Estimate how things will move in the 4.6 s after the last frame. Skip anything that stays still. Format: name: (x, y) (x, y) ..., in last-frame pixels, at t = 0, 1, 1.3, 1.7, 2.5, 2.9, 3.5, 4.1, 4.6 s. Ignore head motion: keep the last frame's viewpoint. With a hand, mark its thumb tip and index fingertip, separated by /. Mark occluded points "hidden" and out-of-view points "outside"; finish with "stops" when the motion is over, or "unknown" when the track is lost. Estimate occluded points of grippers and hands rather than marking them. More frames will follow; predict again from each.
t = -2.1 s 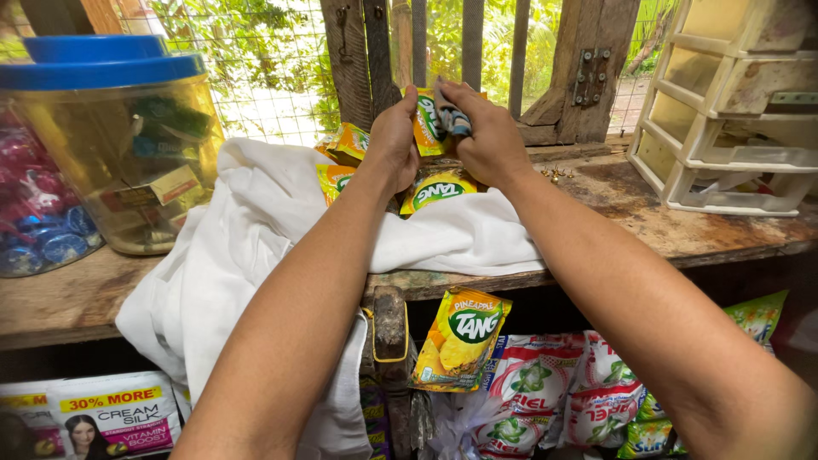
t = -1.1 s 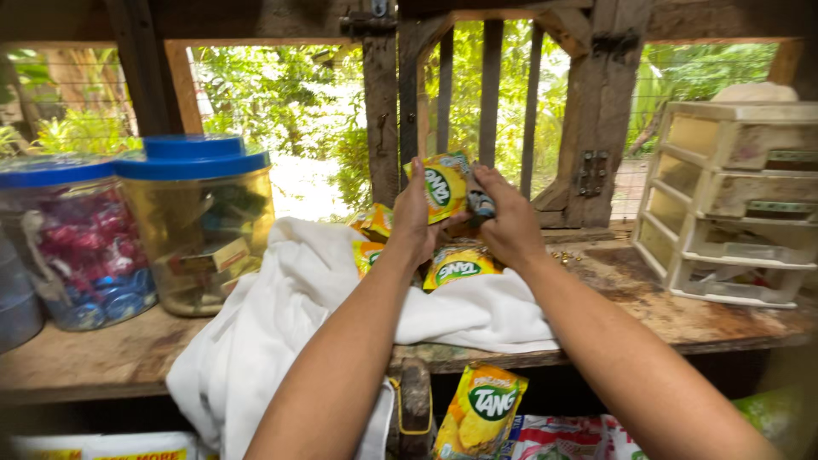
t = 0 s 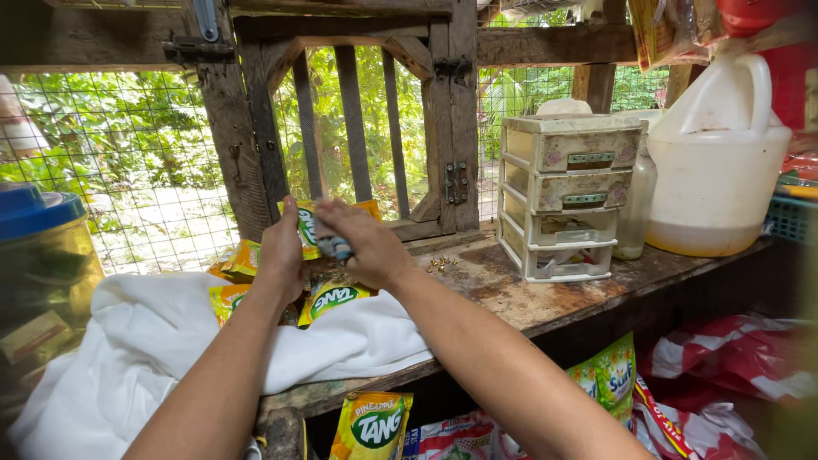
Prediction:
yellow Tang sachet: (307, 230) (310, 237) (312, 237) (319, 243) (321, 245) (317, 219) (326, 235) (334, 250) (325, 240)
grey and blue striped rag: (332, 243) (329, 242) (327, 238) (335, 242) (333, 238) (343, 236) (332, 247) (344, 231) (341, 243)
left hand: (288, 201)/(320, 216) (295, 202)/(329, 211) (296, 205)/(329, 216) (305, 210)/(337, 219) (313, 225)/(337, 225) (326, 226)/(331, 218) (338, 232)/(338, 220) (333, 228)/(341, 225) (336, 231)/(344, 228)
right hand: (339, 249)/(318, 207) (343, 256)/(313, 210) (350, 251)/(316, 210) (353, 255)/(320, 215) (345, 251)/(317, 219) (364, 249)/(328, 206) (337, 248)/(316, 212) (360, 242)/(336, 203) (355, 245)/(326, 211)

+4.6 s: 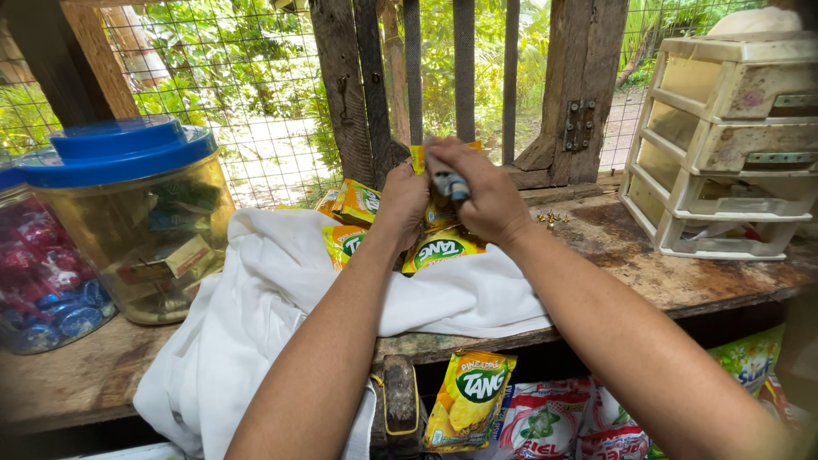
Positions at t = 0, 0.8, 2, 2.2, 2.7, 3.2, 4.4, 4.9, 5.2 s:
yellow Tang sachet: (426, 176) (425, 183) (416, 193) (422, 178) (392, 151) (382, 150) (408, 181) (419, 185) (412, 173)
grey and blue striped rag: (447, 180) (444, 180) (434, 196) (446, 176) (439, 194) (427, 206) (430, 197) (441, 189) (435, 195)
left hand: (438, 167)/(445, 164) (422, 156)/(437, 156) (400, 142)/(431, 144) (396, 142)/(433, 144) (361, 132)/(397, 135) (358, 135)/(399, 154) (385, 149)/(420, 155) (402, 150)/(430, 162) (405, 145)/(434, 154)
right hand: (462, 184)/(435, 144) (463, 190)/(431, 144) (451, 202)/(417, 159) (464, 188)/(432, 139) (456, 199)/(418, 154) (440, 211)/(402, 165) (455, 207)/(414, 163) (456, 196)/(428, 156) (462, 206)/(420, 162)

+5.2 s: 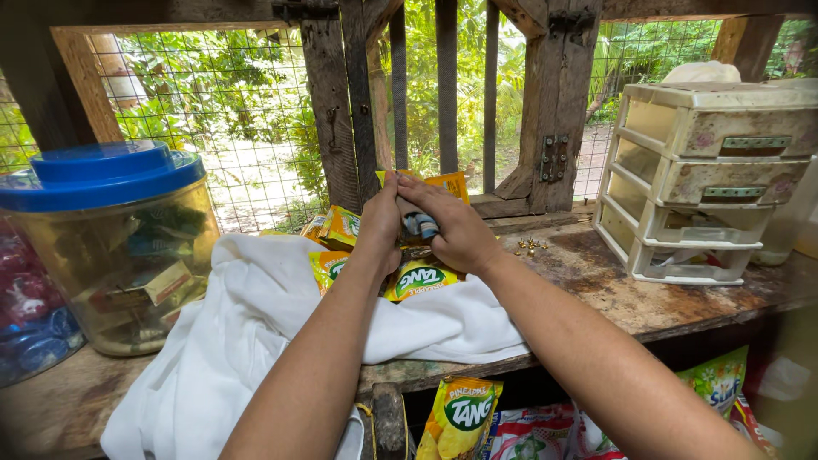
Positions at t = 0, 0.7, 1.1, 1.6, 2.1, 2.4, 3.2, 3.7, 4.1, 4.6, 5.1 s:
grey and blue striped rag: (417, 220) (423, 216) (424, 213) (419, 220) (423, 213) (413, 222) (421, 216) (414, 226) (413, 226) (422, 214) (429, 209)
right hand: (442, 230)/(402, 189) (446, 226)/(412, 182) (440, 222)/(413, 181) (440, 228)/(405, 187) (441, 221)/(410, 178) (440, 227)/(404, 187) (442, 226)/(406, 183) (438, 233)/(397, 192) (436, 232)/(397, 192) (445, 225)/(410, 181) (447, 221)/(417, 174)

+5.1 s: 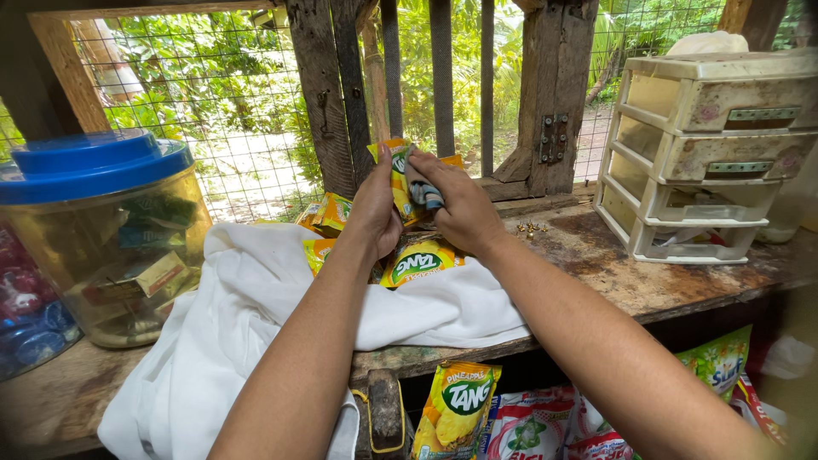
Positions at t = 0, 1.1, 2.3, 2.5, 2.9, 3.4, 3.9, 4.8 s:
yellow Tang sachet: (400, 180) (372, 160) (363, 156) (376, 158) (383, 161) (384, 167) (385, 165) (397, 178)
grey and blue striped rag: (426, 192) (408, 225) (409, 213) (430, 190) (412, 210) (410, 212) (414, 218) (429, 193)
left hand: (378, 150)/(411, 157) (353, 149)/(383, 160) (358, 154)/(375, 155) (368, 151)/(388, 149) (376, 155)/(403, 162) (362, 144)/(403, 157) (364, 142)/(400, 156) (368, 146)/(407, 150)
right hand: (445, 204)/(412, 156) (433, 230)/(377, 196) (418, 217)/(385, 179) (438, 194)/(413, 155) (433, 215)/(393, 173) (431, 217)/(391, 176) (424, 221)/(388, 185) (451, 205)/(412, 163)

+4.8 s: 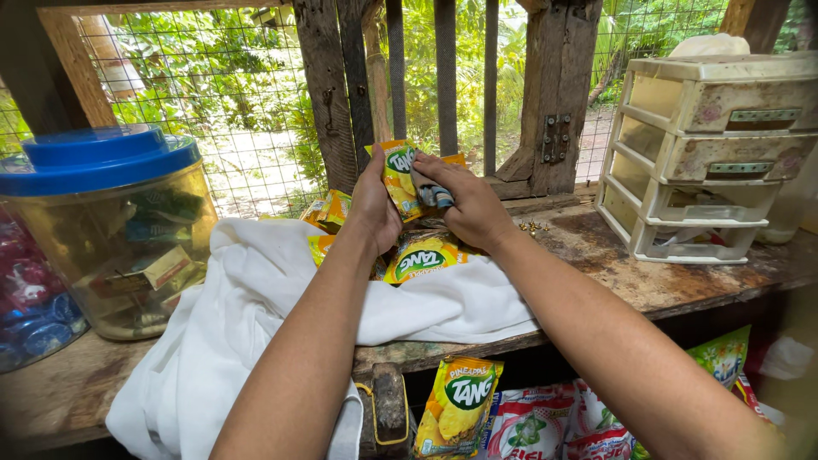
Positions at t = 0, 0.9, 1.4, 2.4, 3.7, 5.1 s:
yellow Tang sachet: (401, 178) (394, 175) (399, 181) (405, 190) (387, 163) (374, 159)
left hand: (373, 145)/(412, 149) (371, 143)/(410, 153) (374, 150)/(414, 155) (375, 145)/(429, 148) (370, 147)/(401, 149) (358, 147)/(377, 141)
right hand: (455, 205)/(417, 163) (437, 205)/(403, 169) (438, 200)/(408, 162) (439, 191)/(410, 149) (427, 199)/(400, 160) (444, 203)/(406, 156)

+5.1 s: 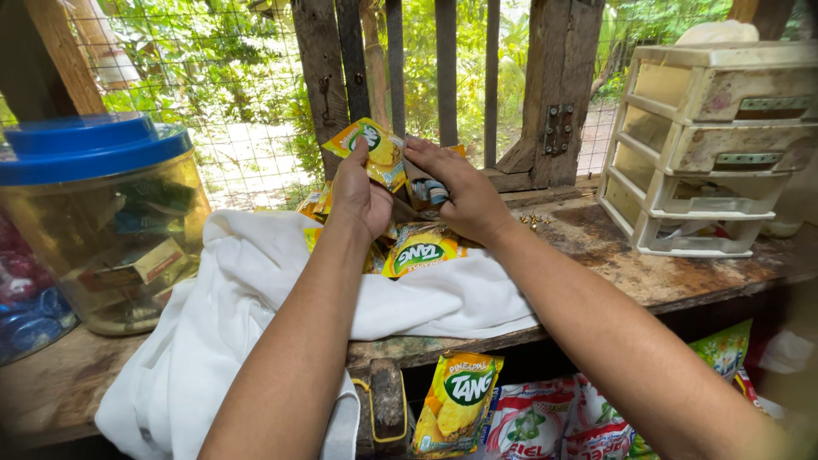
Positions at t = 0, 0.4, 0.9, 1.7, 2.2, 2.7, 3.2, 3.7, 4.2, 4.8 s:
yellow Tang sachet: (373, 153) (372, 148) (375, 149) (384, 154) (392, 162) (395, 163) (396, 167) (395, 168) (395, 171) (407, 181)
grey and blue striped rag: (427, 189) (421, 192) (426, 194) (421, 192) (426, 189) (431, 186) (427, 190) (419, 196) (414, 203) (427, 181)
left hand: (356, 140)/(375, 135) (358, 143)/(381, 140) (363, 145)/(384, 142) (367, 138)/(397, 141) (368, 138)/(406, 140) (374, 138)/(404, 137) (377, 140)/(408, 137) (372, 136)/(410, 138) (372, 136)/(416, 145) (380, 138)/(431, 143)
right hand: (444, 197)/(405, 149) (436, 197)/(401, 150) (442, 201)/(403, 154) (432, 198)/(402, 156) (440, 197)/(406, 154) (443, 190)/(411, 145) (440, 194)/(411, 151) (438, 199)/(401, 156) (418, 205)/(392, 166) (429, 180)/(410, 146)

